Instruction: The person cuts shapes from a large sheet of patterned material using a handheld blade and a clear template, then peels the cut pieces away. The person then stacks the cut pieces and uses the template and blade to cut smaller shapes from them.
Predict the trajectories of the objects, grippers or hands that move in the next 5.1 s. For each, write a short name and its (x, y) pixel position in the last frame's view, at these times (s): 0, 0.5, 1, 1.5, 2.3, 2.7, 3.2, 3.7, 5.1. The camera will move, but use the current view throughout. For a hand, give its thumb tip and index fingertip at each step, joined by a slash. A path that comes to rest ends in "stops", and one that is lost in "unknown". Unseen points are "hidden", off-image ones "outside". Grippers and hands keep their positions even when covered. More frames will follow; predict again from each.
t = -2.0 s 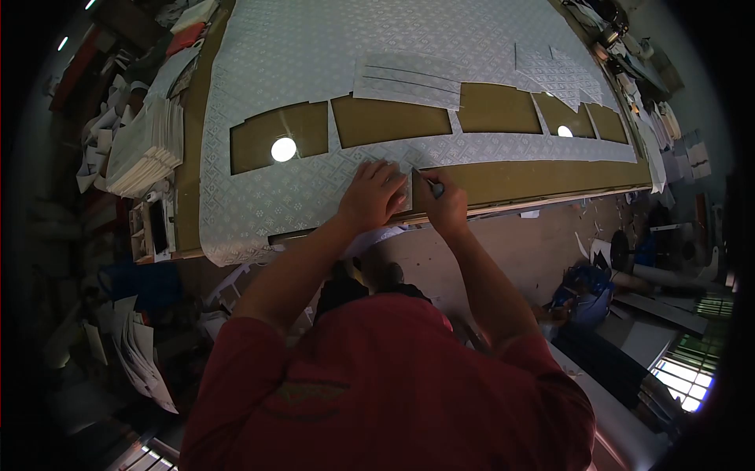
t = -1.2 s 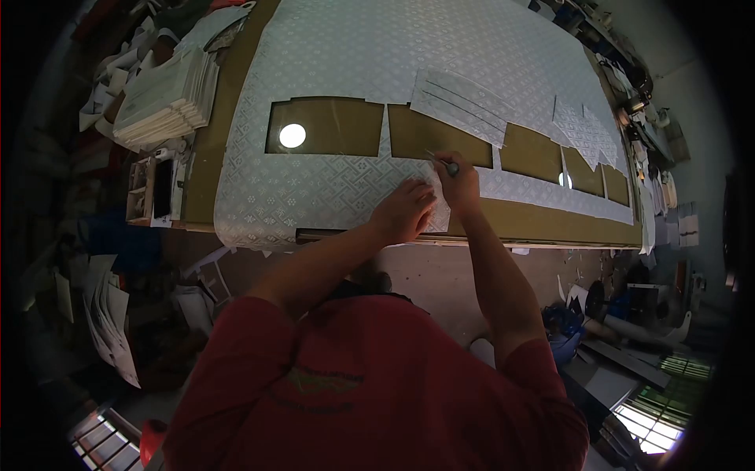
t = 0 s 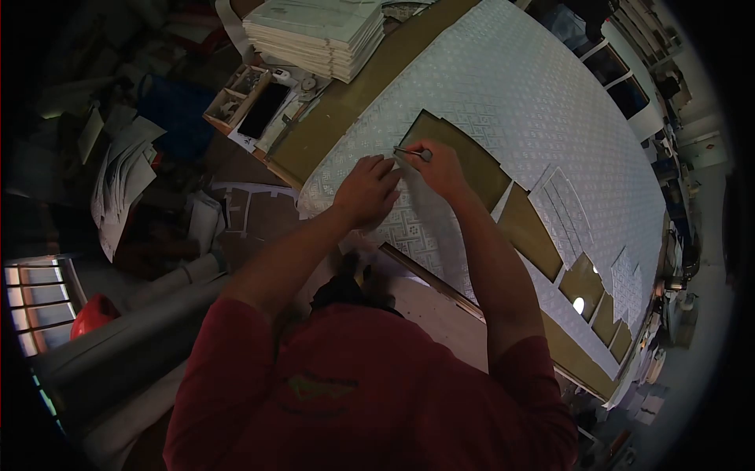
handheld metal blade: (414, 152) (398, 146) (485, 186) (537, 288) (367, 331) (251, 315) (256, 292) (271, 286) (373, 222)
long patterned offcut: (407, 224) (407, 224) (393, 206) (419, 228) (211, 299) (189, 314) (261, 288) (283, 267) (437, 288)
left hand: (397, 196)/(400, 174) (392, 193)/(396, 172) (353, 198)/(350, 167) (312, 224)/(297, 206) (98, 353)/(95, 328) (115, 319)/(109, 303) (212, 333)/(226, 332) (239, 317)/(244, 318) (395, 254)/(408, 238)
right hand: (409, 157)/(412, 150) (390, 147)/(391, 142) (474, 179)/(476, 172) (531, 283)/(538, 277) (349, 347)/(357, 335) (247, 344)/(246, 318) (245, 308)/(251, 292) (265, 303)/(266, 285) (359, 227)/(378, 219)

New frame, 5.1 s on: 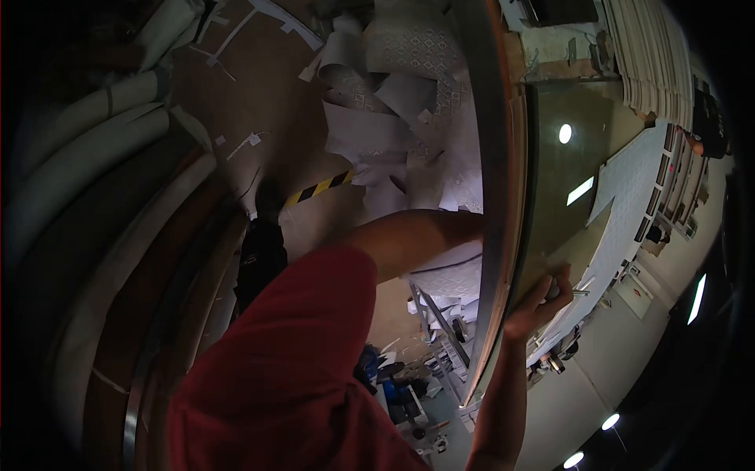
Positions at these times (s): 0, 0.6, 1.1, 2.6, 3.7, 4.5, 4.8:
handheld metal blade: (564, 290) (563, 294) (550, 311) (465, 404) (493, 384) (484, 401) (487, 398)
long patterned offcut: (454, 268) (415, 204) (415, 204) hidden hidden hidden hidden
clear lined template: (567, 296) (567, 296) (567, 296) (550, 315) (540, 320) stops
cut patterned panels: (564, 293) (564, 293) (564, 293) (542, 292) (583, 257) (526, 322) (523, 321)
left hand: (476, 245)/(493, 235) (397, 228)/(396, 219) (294, 308)/(296, 292) (550, 325)/(570, 318) (612, 287)/(624, 274) (544, 348)/(549, 337) (530, 347)/(539, 334)
right hand: (549, 278)/(557, 275) (544, 282)/(551, 277) (513, 302)/(532, 303) (461, 398)/(468, 399) (482, 383)/(494, 385) (480, 397)/(486, 399) (482, 395)/(486, 396)

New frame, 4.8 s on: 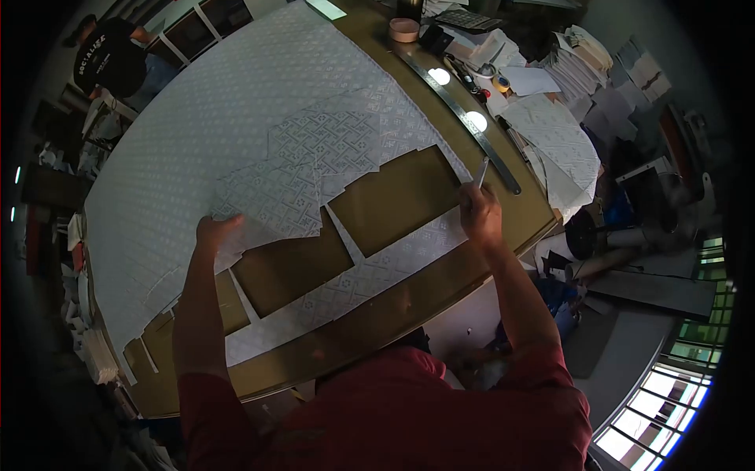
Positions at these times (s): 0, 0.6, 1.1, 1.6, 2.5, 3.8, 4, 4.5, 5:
handheld metal blade: (481, 175) (475, 147) hidden hidden hidden hidden hidden hidden hidden
cut patterned panels: (269, 200) (314, 150) (341, 134) (331, 132) (258, 335) (203, 447) (196, 455) (175, 467) (130, 438)
left hand: (241, 218)/(221, 218) (265, 165)/(262, 165) (319, 151)/(277, 156) (310, 142)/(288, 143) (270, 325)/(230, 312) (226, 440)/(221, 427) (218, 445)/(214, 434) (193, 459)/(190, 451) (149, 441)/(142, 435)
right hand: (467, 199)/(464, 190) (478, 172)/(473, 159) (434, 157)/(432, 139) (385, 123)/(399, 105) (323, 268)/(310, 228) (225, 398)/(219, 379) (212, 411)/(207, 395) (187, 430)/(185, 420) (148, 411)/(146, 403)

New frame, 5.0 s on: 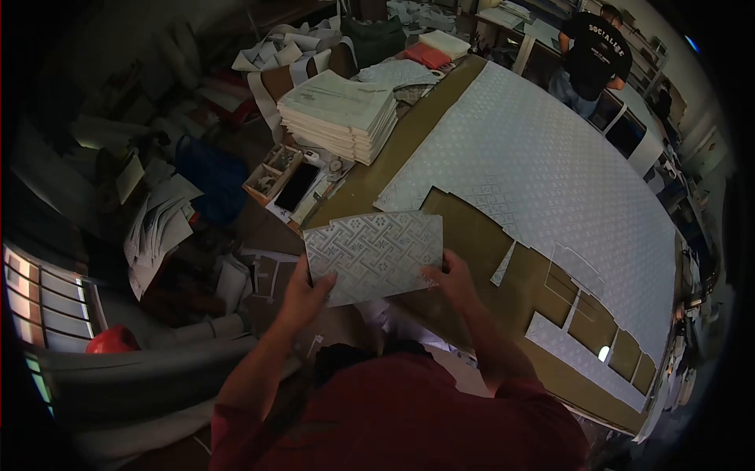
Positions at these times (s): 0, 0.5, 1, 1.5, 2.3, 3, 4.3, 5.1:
clear lined template: (574, 277) (574, 277) (574, 277) (574, 277) (574, 277) (587, 287) (586, 241) (586, 241)
cut patterned panels: (374, 256) (403, 84) (403, 73) (414, 85) (404, 85) stops
left hand: (334, 277)/(326, 251) (352, 81)/(350, 70) (379, 59)/(369, 62) (426, 69)/(432, 66) (424, 409)/(438, 403) (571, 297)/(582, 279) (584, 351)/(590, 337) (608, 391)/(619, 380)
right hand: (425, 270)/(426, 258) (428, 257)/(441, 246) (426, 259)/(440, 246) (424, 259)/(441, 249) (420, 410)/(427, 407) outside (615, 408)/(620, 403) (654, 399)/(656, 397)

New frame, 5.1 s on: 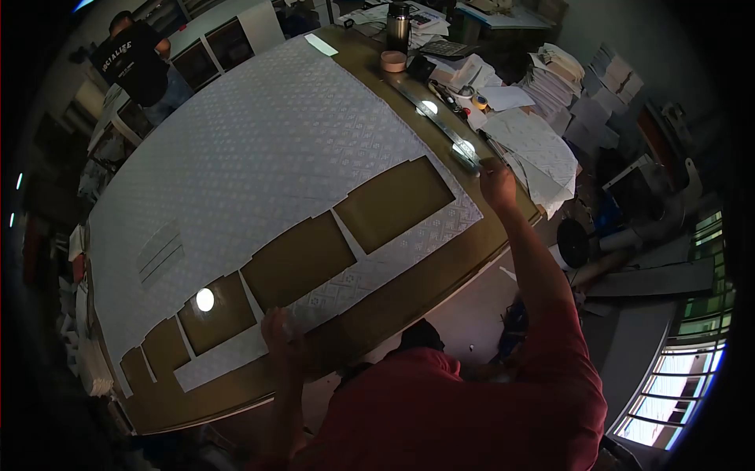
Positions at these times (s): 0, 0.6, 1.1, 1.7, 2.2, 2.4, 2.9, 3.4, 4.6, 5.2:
handheld metal blade: (471, 161) hidden hidden (451, 160) (476, 184) (470, 203) (358, 232) (290, 246) (220, 367) (215, 351)
large white patterned sheet: (242, 171) (242, 171) (242, 171) (242, 171) (242, 171) (242, 171) (242, 171) (242, 171) (242, 171) (141, 240)
left hand: (294, 327)/(279, 311) (331, 292)/(316, 275) (335, 293)/(316, 275) (337, 297)/(317, 282) (327, 308)/(312, 296) (298, 350)/(296, 339) unknown
right hand: (480, 170)/(480, 164) (442, 115)/(442, 114) (389, 139)/(384, 132) (448, 163)/(447, 151) (473, 180)/(474, 174) (466, 195)/(463, 189) (364, 228)/(361, 223) (301, 244)/(297, 240) (242, 343)/(243, 339) (245, 337)/(245, 334)

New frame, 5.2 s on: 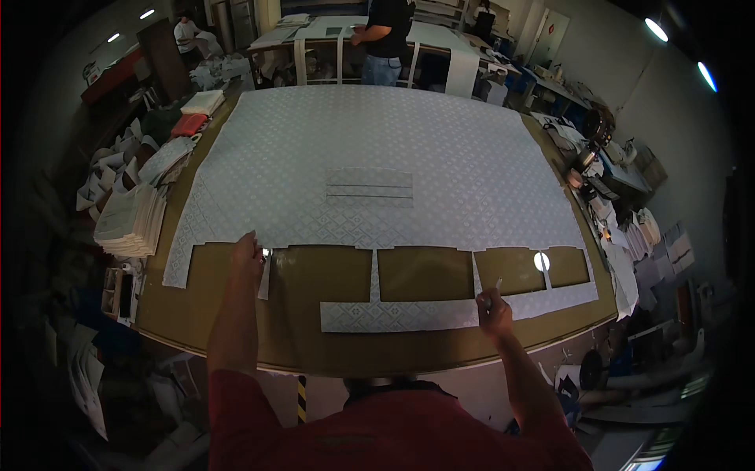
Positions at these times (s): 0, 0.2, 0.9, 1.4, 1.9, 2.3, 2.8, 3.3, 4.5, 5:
handheld metal blade: (494, 292) (490, 275) (464, 225) (464, 220) (479, 225) (479, 228) (482, 230) (486, 233) (394, 224) (390, 202)
large white patterned sheet: (372, 159) (380, 164) (403, 169) (401, 169) (381, 153) (365, 144) (379, 141) (425, 167) (298, 169) (298, 169)
left hand: (250, 230)/(252, 236) (254, 228)/(256, 229) (255, 223)/(260, 225) (258, 226)/(263, 234) (258, 230)/(263, 240) (258, 227)/(262, 238) (257, 232)/(261, 245) (249, 254)/(241, 263) (241, 254)/(238, 242) (258, 252)/(256, 242)
right hand: (480, 298)/(484, 295) (478, 289)/(479, 283) (456, 250)/(455, 238) (457, 242)/(457, 235) (469, 242)/(468, 238) (472, 245)/(472, 242) (474, 246)/(470, 238) (475, 252)/(475, 237) (383, 237)/(385, 220) (378, 210)/(382, 196)

